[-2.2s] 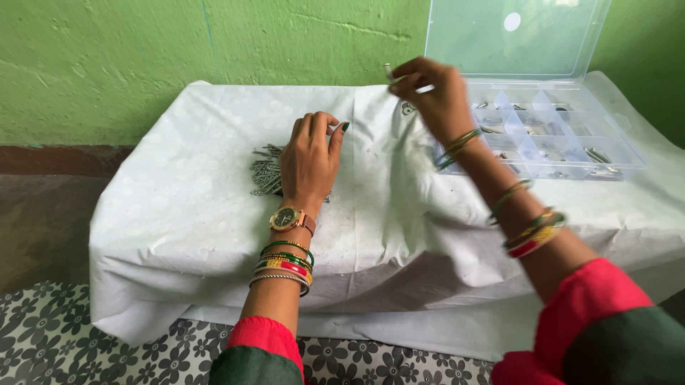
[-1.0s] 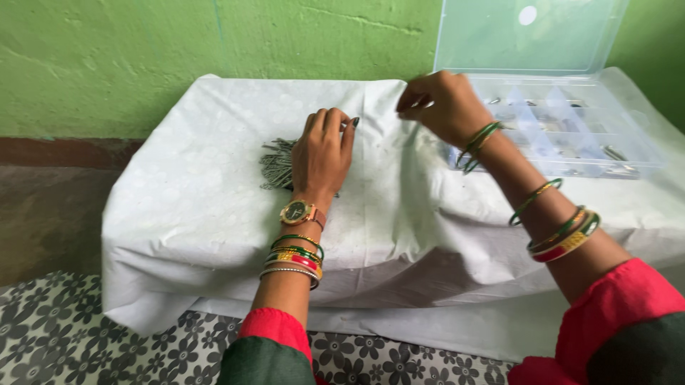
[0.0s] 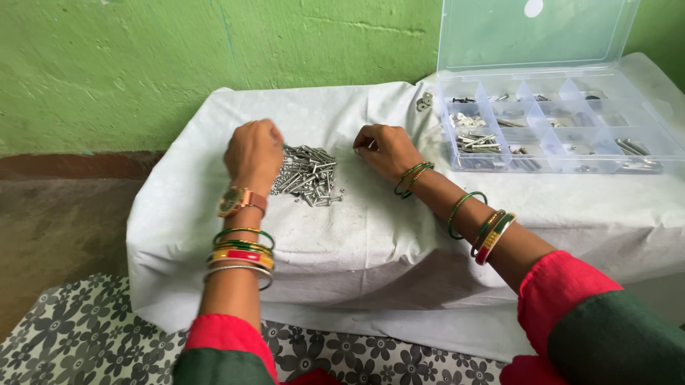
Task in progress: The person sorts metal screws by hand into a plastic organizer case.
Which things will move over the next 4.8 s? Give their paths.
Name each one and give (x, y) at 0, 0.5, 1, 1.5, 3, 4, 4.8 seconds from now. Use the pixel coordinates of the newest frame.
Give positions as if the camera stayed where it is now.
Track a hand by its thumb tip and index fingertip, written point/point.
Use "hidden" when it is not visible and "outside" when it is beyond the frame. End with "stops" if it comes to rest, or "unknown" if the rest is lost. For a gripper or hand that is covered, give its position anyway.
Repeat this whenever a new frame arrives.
dark metal screw: hidden hidden (280, 154) (284, 141) (352, 132) (354, 133) (368, 117)
left hand: (277, 136)/(277, 135) (265, 162)/(270, 160) (266, 162)/(271, 154) (273, 155)/(271, 141) (344, 134)/(346, 122) (345, 135)/(344, 126) (350, 137)/(346, 125)
right hand: (360, 150)/(358, 146) (361, 151)/(359, 147) (362, 152)/(360, 148) (362, 152)/(359, 147) (364, 129)/(362, 131) (363, 127)/(365, 125) (368, 122)/(362, 112)

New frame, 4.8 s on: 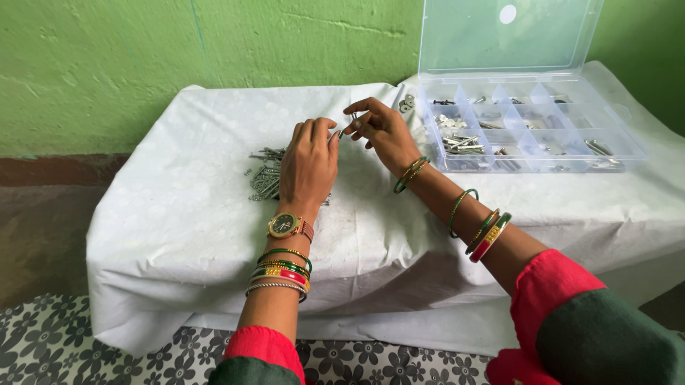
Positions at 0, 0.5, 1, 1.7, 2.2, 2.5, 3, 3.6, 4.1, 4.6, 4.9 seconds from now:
dark metal screw: (354, 118) (367, 102) hidden hidden hidden hidden hidden hidden hidden hidden hidden
thin metal screw: hidden hidden hidden hidden hidden (258, 157) (272, 127) (338, 134) (338, 133) (351, 139) (348, 142)
left hand: (338, 138)/(333, 126) (342, 137)/(331, 130) (335, 140)/(328, 131) (330, 140)/(326, 135) (282, 125)/(276, 111) (239, 156)/(250, 148) (255, 141)/(261, 123) (341, 137)/(336, 126) (335, 139)/(334, 128) stops
right hand: (354, 122)/(347, 112) (371, 95)/(368, 92) (504, 74)/(507, 65) (351, 140)/(350, 135) (348, 152)/(348, 148) (358, 151)/(349, 150) (351, 147)/(346, 142) (344, 146)/(343, 134) (362, 132)/(352, 126) (356, 140)/(356, 136) (352, 144)/(356, 140)

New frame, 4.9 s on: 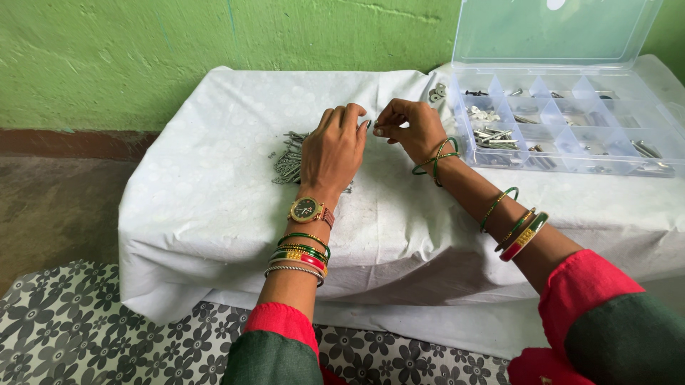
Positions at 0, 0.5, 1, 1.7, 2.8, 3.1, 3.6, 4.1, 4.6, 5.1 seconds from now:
thin metal screw: (374, 127) (374, 133) (374, 139) (372, 136) (392, 94) hidden hidden hidden hidden hidden
left hand: (365, 122)/(359, 115) (360, 128)/(358, 120) (358, 136)/(365, 130) (356, 135)/(364, 127) (350, 132)/(355, 125) (350, 133)/(356, 127) (344, 129)/(349, 125) (339, 133)/(342, 129) (276, 130)/(279, 126) (274, 151)/(272, 151)
right hand: (377, 129)/(381, 126) (373, 140)/(385, 129) (375, 139)/(381, 129) (374, 140)/(380, 128) (395, 102)/(391, 86) (488, 68)/(488, 57) (463, 80)/(461, 72) (366, 136)/(365, 133) (365, 143)/(366, 139) (363, 143)/(368, 140)

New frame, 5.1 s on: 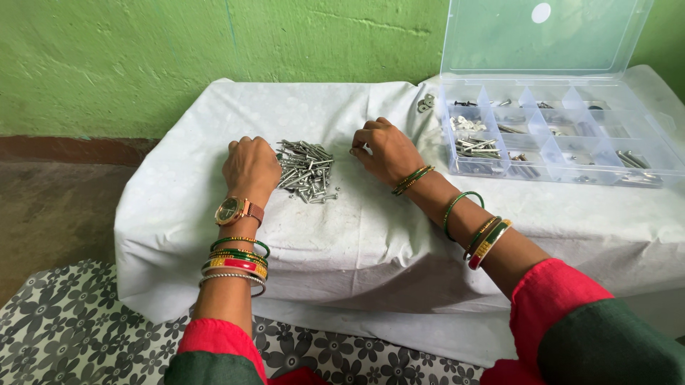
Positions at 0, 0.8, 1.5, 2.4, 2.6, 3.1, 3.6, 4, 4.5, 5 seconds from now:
small metal screw: hidden (340, 116) (411, 82) hidden hidden hidden hidden hidden hidden hidden
long silver screw: hidden hidden hidden hidden hidden hidden (333, 128) (457, 122) hidden hidden
left hand: (270, 160)/(269, 160) (329, 124)/(336, 118) (350, 132)/(344, 126) (346, 142)/(346, 139) (342, 135)/(339, 130) (282, 146)/(290, 145) (331, 120)/(329, 119) (441, 117)/(455, 107) (278, 137)/(286, 131) (288, 140)/(294, 137)
right hand: (355, 153)/(360, 150) (357, 131)/(360, 127) (417, 82)/(415, 76) (368, 153)/(367, 148) (369, 148)/(370, 145) (371, 151)/(371, 147) (371, 151)/(370, 148) (370, 156)/(373, 155) (371, 152)/(373, 149) (370, 152)/(371, 149)

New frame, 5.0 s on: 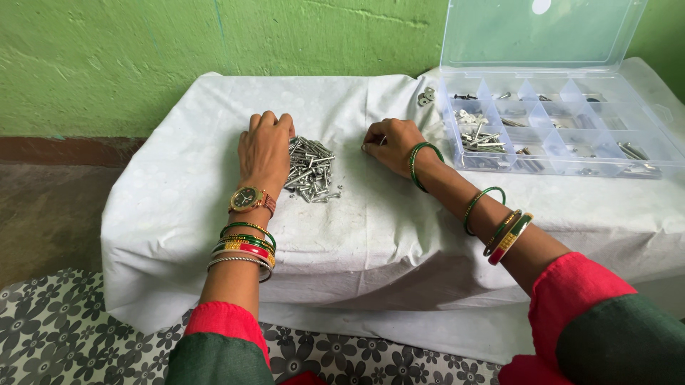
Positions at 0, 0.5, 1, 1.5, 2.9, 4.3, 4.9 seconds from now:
left hand: (282, 135)/(289, 132) (416, 113)/(421, 110) (329, 110)/(328, 100) (273, 138)/(278, 139) (357, 125)/(352, 106) (286, 160)/(287, 159) (351, 130)/(353, 119)
right hand: (368, 147)/(369, 144) (373, 144)/(374, 143) (369, 147)/(370, 144) (368, 148)/(370, 144) (537, 59)/(535, 61) (367, 150)/(365, 149) (361, 132)/(361, 125)

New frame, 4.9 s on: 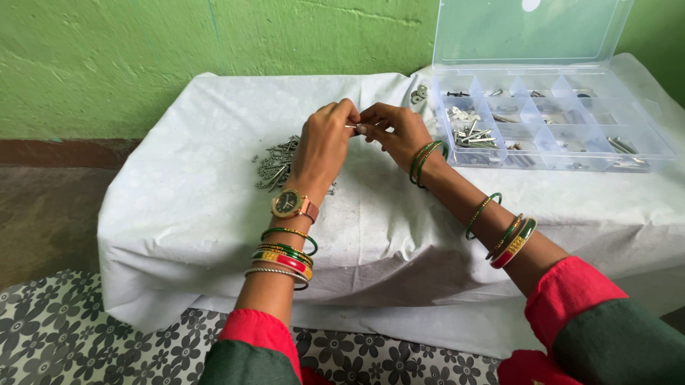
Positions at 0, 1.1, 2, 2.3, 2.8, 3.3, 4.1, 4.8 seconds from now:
wide-headed silver screw: hidden hidden hidden (310, 158) (347, 117) (359, 115) (567, 98) hidden
left hand: (351, 128)/(352, 117) (343, 122)/(334, 109) (307, 190)/(295, 173) (309, 167)/(302, 158) (338, 123)/(340, 114) (352, 128)/(338, 123) (352, 127)/(341, 123) (323, 127)/(325, 105)
right hand: (360, 129)/(360, 123) (356, 140)/(357, 137) (357, 142)/(360, 139) (358, 144)/(359, 141) (348, 125)/(346, 129) (359, 116)/(359, 119) (566, 104)/(578, 95) (343, 148)/(340, 142)

